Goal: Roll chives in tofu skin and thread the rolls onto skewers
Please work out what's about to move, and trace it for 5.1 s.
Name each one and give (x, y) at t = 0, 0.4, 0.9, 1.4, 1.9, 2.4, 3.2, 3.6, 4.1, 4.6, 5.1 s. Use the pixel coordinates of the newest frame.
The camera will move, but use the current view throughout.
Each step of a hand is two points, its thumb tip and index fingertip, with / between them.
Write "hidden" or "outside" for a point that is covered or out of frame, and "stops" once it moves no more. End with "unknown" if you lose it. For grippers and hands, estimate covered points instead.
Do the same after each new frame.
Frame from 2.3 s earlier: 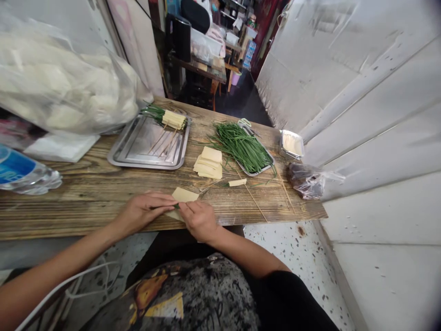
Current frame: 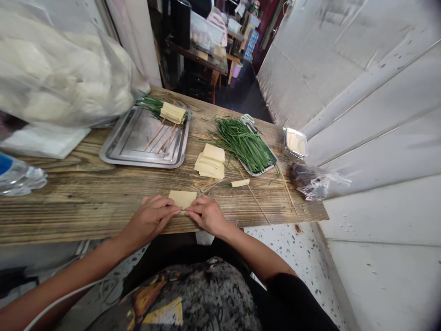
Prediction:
tofu skin sheet: (182, 201) (184, 200) (186, 199) (189, 199) (188, 197) (186, 196) (192, 195) (193, 197) (193, 197) (195, 196) (197, 195)
left hand: (175, 211)/(180, 213) (176, 208)/(179, 207) (165, 217)/(181, 214) (175, 212)/(181, 212) (176, 212)/(182, 210) (169, 217)/(178, 213) (172, 210)/(179, 211) (168, 214)/(179, 210) (166, 216)/(178, 211) (168, 207)/(178, 208) (172, 221)/(180, 201)
right hand: (183, 215)/(182, 215) (184, 209)/(183, 211) (186, 208)/(184, 211) (181, 216)/(184, 214) (183, 212)/(184, 214) (184, 208)/(185, 214) (180, 210)/(183, 216) (181, 209)/(184, 214) (182, 210)/(185, 211) (178, 218)/(180, 206) (177, 219)/(181, 203)

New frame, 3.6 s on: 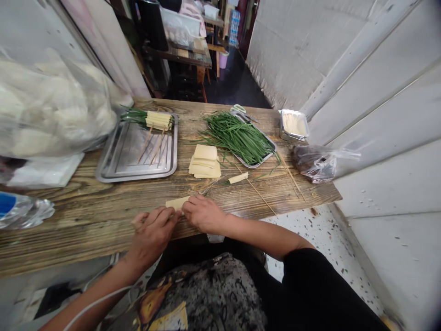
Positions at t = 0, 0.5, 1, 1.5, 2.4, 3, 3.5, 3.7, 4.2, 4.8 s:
tofu skin sheet: (177, 204) (178, 204) (180, 203) (182, 203) (181, 201) (179, 201) (178, 200) (180, 199) (183, 196) (183, 193)
tofu skin chive roll: (238, 178) (238, 178) (238, 178) (238, 178) (238, 178) (238, 178) (238, 178) (238, 178) (239, 182) (241, 187)
left hand: (171, 221)/(182, 215) (170, 222)/(181, 216) (171, 214)/(182, 213) (177, 226)/(182, 206) (186, 223)/(179, 199) (186, 216)/(176, 192) (182, 213)/(171, 188) (185, 219)/(180, 196) (183, 212)/(181, 192) (174, 200)/(181, 195)
right hand: (183, 213)/(189, 218) (185, 214)/(189, 215) (181, 222)/(182, 211) (182, 224)/(183, 208) (186, 219)/(182, 204) (186, 212)/(180, 198) (183, 208)/(178, 193) (184, 207)/(177, 194) (230, 189)/(227, 174) (260, 201)/(255, 203)

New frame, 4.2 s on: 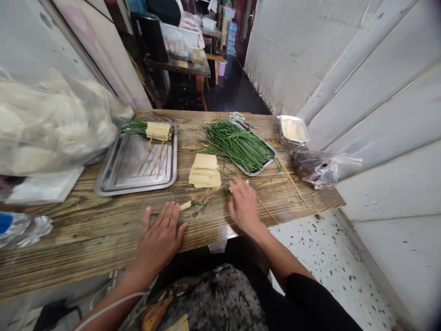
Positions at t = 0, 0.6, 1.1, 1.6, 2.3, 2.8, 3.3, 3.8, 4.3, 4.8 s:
tofu skin sheet: (183, 207) (183, 205) (184, 204) (184, 204) (184, 204) (183, 204) (181, 205) (196, 203) (245, 186) (246, 186)
bamboo skewer: (266, 209) (259, 207) (208, 239) (204, 236) (202, 233) (197, 229) (192, 216) (215, 214) (259, 194) hidden
tofu skin chive roll: (240, 191) (242, 196) (194, 233) (190, 229) (189, 228) (185, 223) (182, 214) (201, 208) (248, 190) (248, 191)
left hand: (184, 224)/(181, 203) (174, 211)/(181, 205) (175, 210)/(185, 205) (177, 209)/(186, 206) (176, 209)/(187, 207) (176, 210)/(188, 208) (178, 209)/(188, 209) (189, 219)/(182, 197) (188, 216)/(187, 200) (188, 215)/(192, 207)
right hand: (231, 198)/(227, 183) (262, 210)/(256, 212) (220, 243)/(219, 253) (214, 242)/(211, 246) (213, 242)/(210, 246) (208, 239)/(206, 243) (201, 225)/(200, 228) (219, 221)/(219, 222) (256, 192)/(256, 195) (210, 165)/(208, 165)

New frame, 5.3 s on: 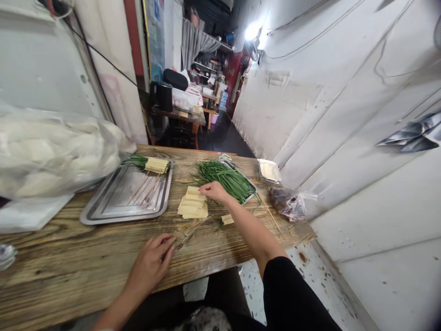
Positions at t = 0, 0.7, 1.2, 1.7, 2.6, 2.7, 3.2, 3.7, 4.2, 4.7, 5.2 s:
tofu skin sheet: (195, 192) (174, 239) (173, 240) (172, 242) (173, 242) (174, 242) (178, 255) stops
bunch of green chives: hidden hidden hidden (235, 182) (240, 175) (242, 176) (235, 176) (135, 224) (151, 267) (147, 283) (156, 278)
left hand: (172, 246)/(178, 239) (170, 269)/(180, 248) unknown
right hand: (202, 192)/(199, 196) (209, 222)/(206, 224) (238, 192)/(240, 189) (241, 189)/(241, 189) (251, 185)/(252, 183) (257, 182)/(258, 185) (249, 180)/(255, 185) (193, 211)/(199, 215) (184, 233)/(189, 239) (189, 239)/(184, 235) (204, 227)/(191, 206)

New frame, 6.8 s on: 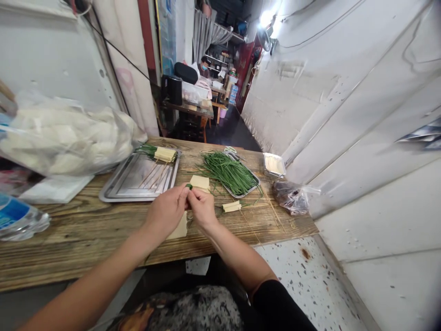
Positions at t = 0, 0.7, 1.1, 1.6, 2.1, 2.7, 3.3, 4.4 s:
bunch of green chives: (188, 187) (146, 237) (137, 234) (149, 229) (140, 230) (170, 201) (141, 234) (177, 228)
left hand: (188, 190)/(191, 195) (186, 208)/(174, 222) (187, 210)/(171, 222) (187, 208)/(180, 223) (177, 210)/(174, 221) (177, 187)/(179, 199) (186, 215)/(174, 219) (160, 236)/(173, 232)
right hand: (180, 189)/(185, 201) (174, 220)/(174, 211) (169, 216)/(172, 213) (171, 210)/(184, 210) (178, 206)/(190, 206) (185, 193)/(186, 197) (178, 217)/(163, 203) (183, 232)/(181, 232)

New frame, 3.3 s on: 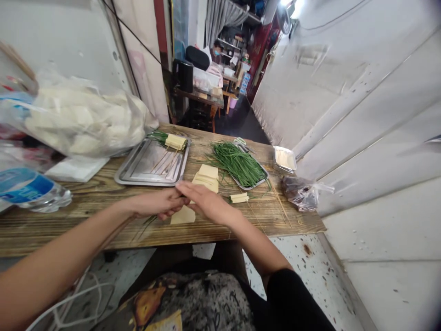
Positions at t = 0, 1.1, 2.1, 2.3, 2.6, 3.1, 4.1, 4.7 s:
tofu skin sheet: (183, 215) (183, 215) (183, 207) (185, 206) (184, 206) (183, 206) stops
bunch of green chives: (153, 218) (185, 215) (183, 216) (183, 217) (184, 215) hidden hidden hidden
left hand: (195, 203)/(183, 206) (169, 221)/(181, 218) (172, 219)/(184, 218) (172, 219)/(184, 217) (176, 219)/(184, 216) (178, 211)/(180, 214) (171, 223)/(183, 221) (169, 226)/(181, 221)
right hand: (187, 204)/(173, 190) (191, 219)/(188, 219) (184, 224)/(186, 219) (185, 222)/(186, 223) (186, 221)/(188, 220) (186, 215)/(185, 218) (185, 214)/(184, 214) (180, 220)/(184, 224)

